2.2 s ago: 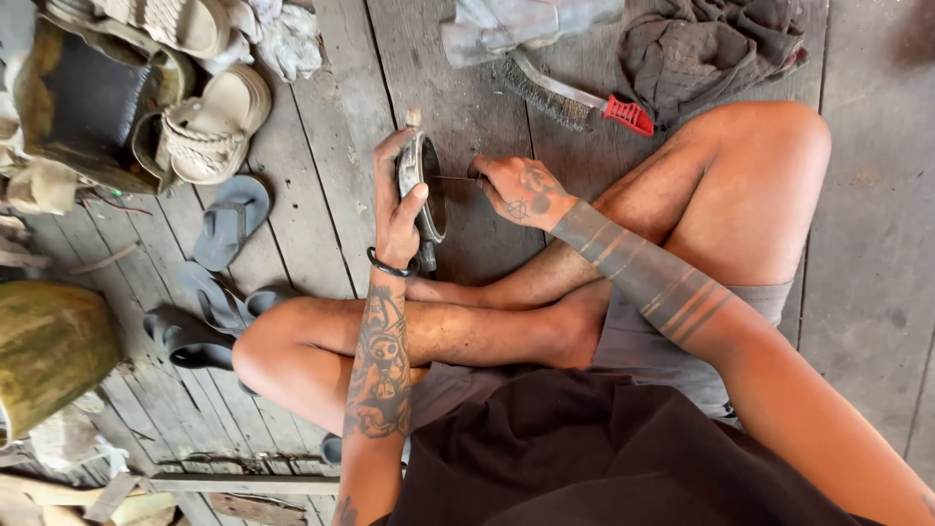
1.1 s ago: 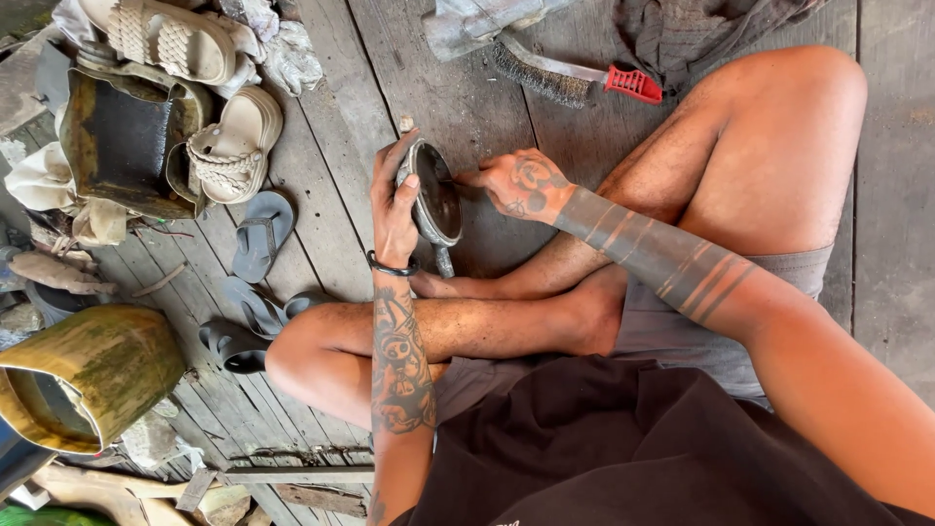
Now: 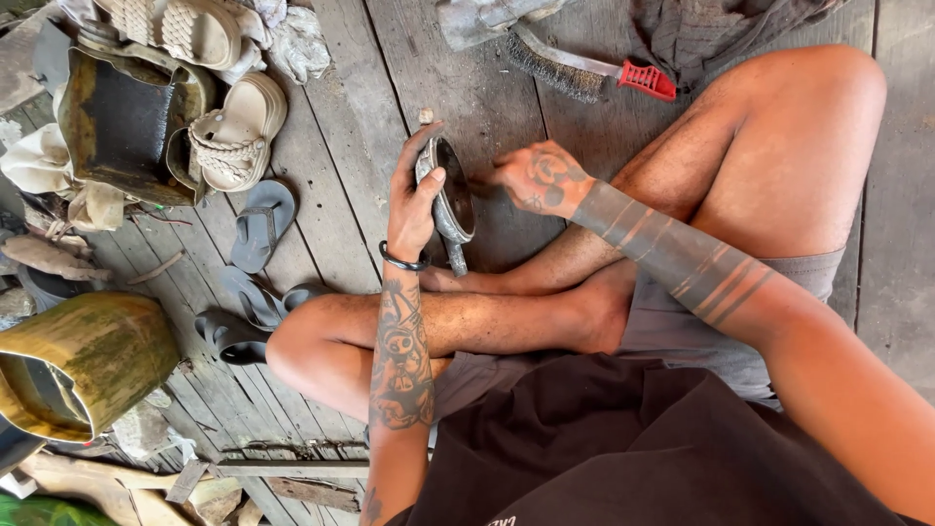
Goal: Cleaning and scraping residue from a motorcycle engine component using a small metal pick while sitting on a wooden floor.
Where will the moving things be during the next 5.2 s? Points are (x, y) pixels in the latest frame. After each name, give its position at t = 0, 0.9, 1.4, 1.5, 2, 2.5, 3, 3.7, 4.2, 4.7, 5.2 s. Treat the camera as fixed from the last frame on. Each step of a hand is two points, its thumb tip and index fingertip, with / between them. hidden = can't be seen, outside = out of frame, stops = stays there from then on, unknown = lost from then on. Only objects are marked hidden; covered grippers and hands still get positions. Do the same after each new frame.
right hand: (505, 178)/(492, 181) (507, 161)/(490, 154) (502, 168)/(492, 176) (492, 177)/(479, 180) (488, 168)/(487, 164) (492, 170)/(484, 161) (492, 171)/(475, 164) (497, 173)/(485, 174) (505, 172)/(487, 178) (507, 169)/(481, 166) (507, 164)/(484, 163)

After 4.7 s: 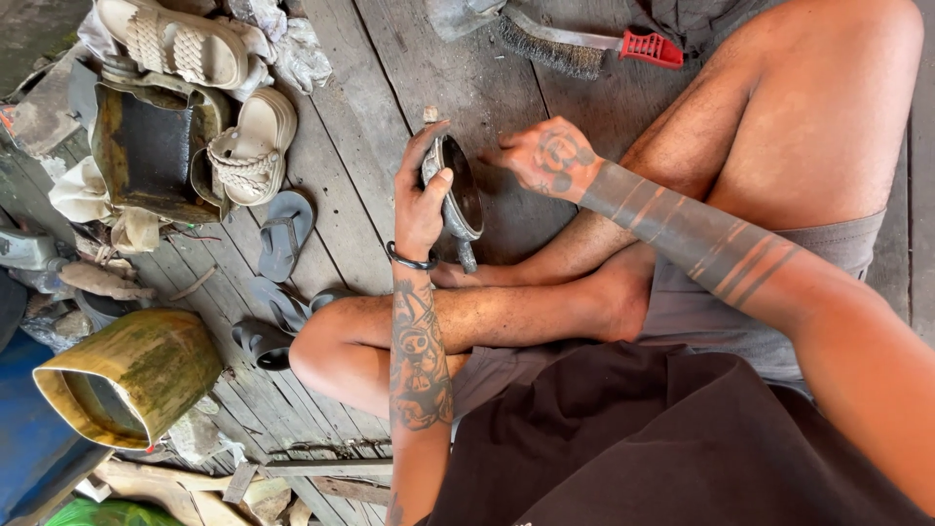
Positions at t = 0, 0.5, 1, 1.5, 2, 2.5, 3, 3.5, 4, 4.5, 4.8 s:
thin metal pick: (482, 158) (481, 152) (484, 163) (483, 160) (489, 151) (492, 160) (494, 146) (495, 177) (492, 154) (492, 169) (491, 165)
right hand: (511, 157)/(485, 156) (510, 152)/(487, 153) (502, 160)/(484, 161) (503, 152)/(497, 150) (490, 146)/(500, 134) (502, 164)/(502, 157) (505, 142)/(499, 134) (500, 183)/(500, 183) (504, 156)/(498, 146) (501, 167)/(492, 166) (509, 140)/(502, 133)

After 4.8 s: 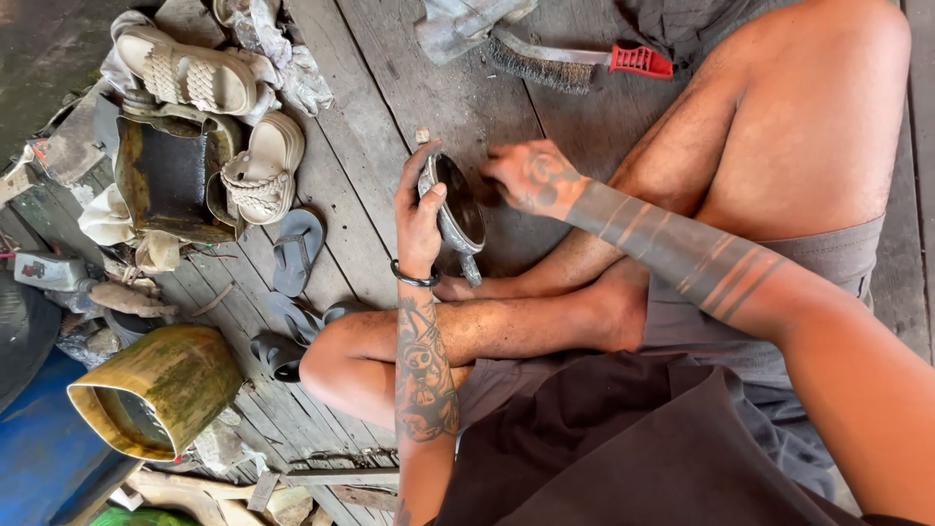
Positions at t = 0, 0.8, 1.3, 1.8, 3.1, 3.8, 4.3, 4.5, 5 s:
thin metal pick: (485, 178) (486, 169) (486, 160) (485, 160) (487, 169) (487, 157) stops
right hand: (502, 153)/(495, 147) (529, 147)/(519, 143) (513, 146)/(505, 148) (525, 133)/(520, 148) (500, 171)/(501, 163) (500, 172)/(498, 164) (522, 134)/(504, 129) (483, 167)/(482, 157) (486, 179)/(488, 173)

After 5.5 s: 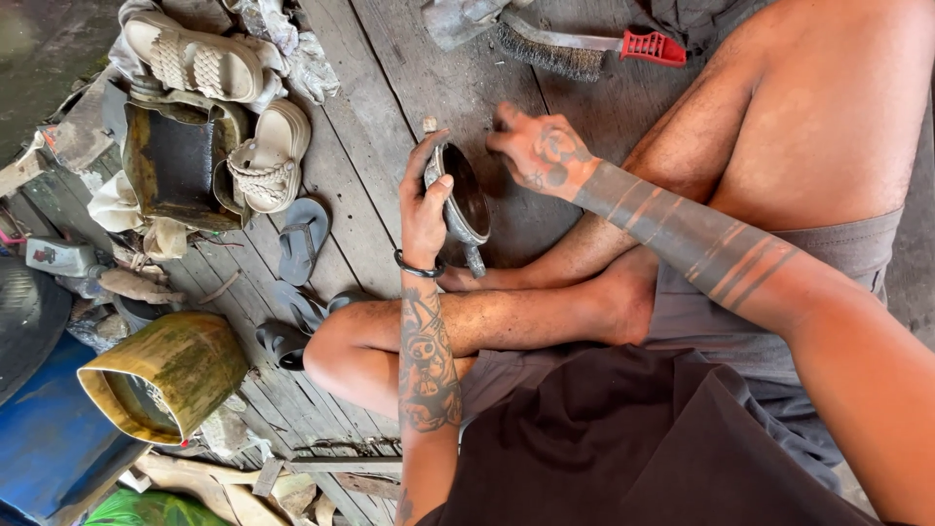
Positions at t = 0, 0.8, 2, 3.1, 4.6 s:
thin metal pick: (491, 152) (491, 151) (495, 176) (493, 179) (493, 169)
right hand: (525, 147)/(508, 155) (523, 129)/(511, 123) (503, 181)/(504, 166) (485, 186)/(503, 174) (525, 131)/(506, 133)

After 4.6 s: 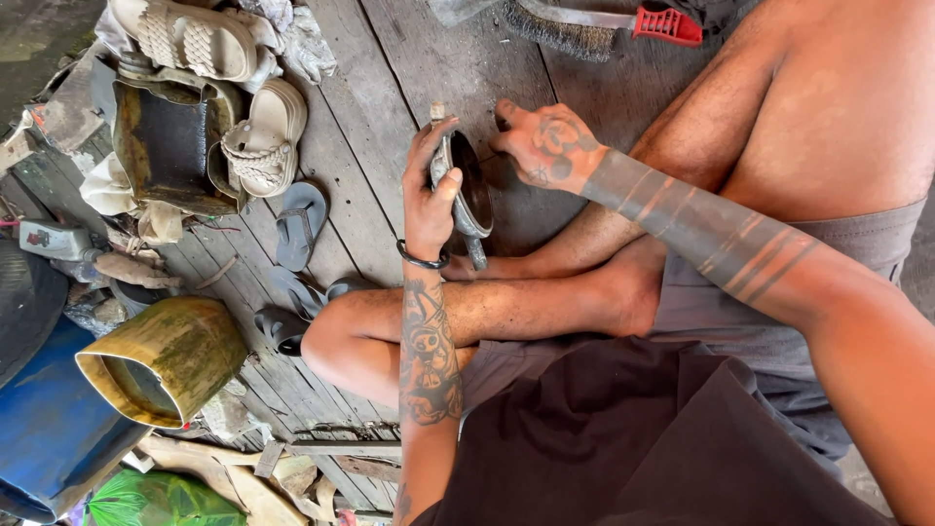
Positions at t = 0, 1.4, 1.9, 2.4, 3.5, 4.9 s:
round metal engine cover: (463, 181) (462, 183) (461, 187) (464, 178) (413, 198) (265, 248)
thin metal pick: (497, 155) (495, 168) (493, 167) (493, 142) (539, 103) (555, 95)
left hand: (459, 168)/(456, 122) (456, 170)/(452, 120) (455, 171)/(451, 122) (456, 166)/(453, 118) (384, 208)/(351, 182) (247, 321)/(197, 265)
right hand: (531, 116)/(511, 118) (517, 181)/(505, 172) (528, 134)/(514, 138) (528, 136)/(518, 128) (553, 117)/(538, 97) (580, 130)/(552, 88)

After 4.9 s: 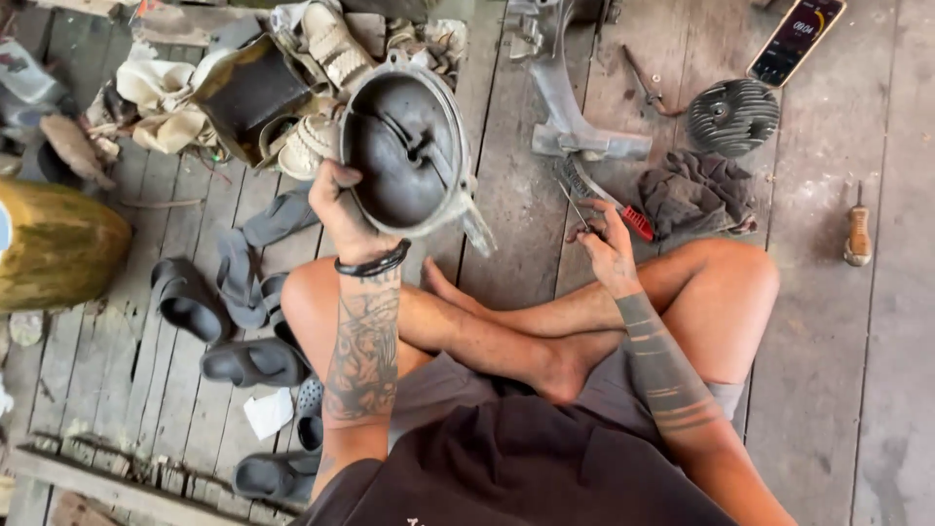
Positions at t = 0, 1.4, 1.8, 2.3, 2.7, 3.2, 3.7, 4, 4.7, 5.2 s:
round metal engine cover: (405, 149) (468, 166) (458, 162) (464, 165) (457, 153) (460, 160) (491, 162) (492, 161) (488, 165) (488, 170)
thin metal pick: (577, 209) (515, 195) (539, 179) (526, 165) (529, 174) (506, 173) (556, 179) (553, 175) (542, 178) (530, 181)
left hand: (352, 179)/(349, 129) (436, 215)/(402, 167) (415, 203)/(377, 139) (427, 210)/(385, 134) (426, 204)/(375, 131) (420, 206)/(379, 126) (448, 198)/(453, 131) (465, 195)/(467, 131) (444, 200)/(445, 146) (438, 202)/(441, 166)
right hand: (580, 236)/(578, 204) (525, 206)/(517, 194) (561, 196)/(554, 188) (538, 185)/(535, 178) (550, 192)/(537, 183) (528, 187)/(515, 182) (566, 192)/(562, 178) (561, 191)/(552, 186) (557, 189)/(548, 184) (552, 193)/(536, 187)

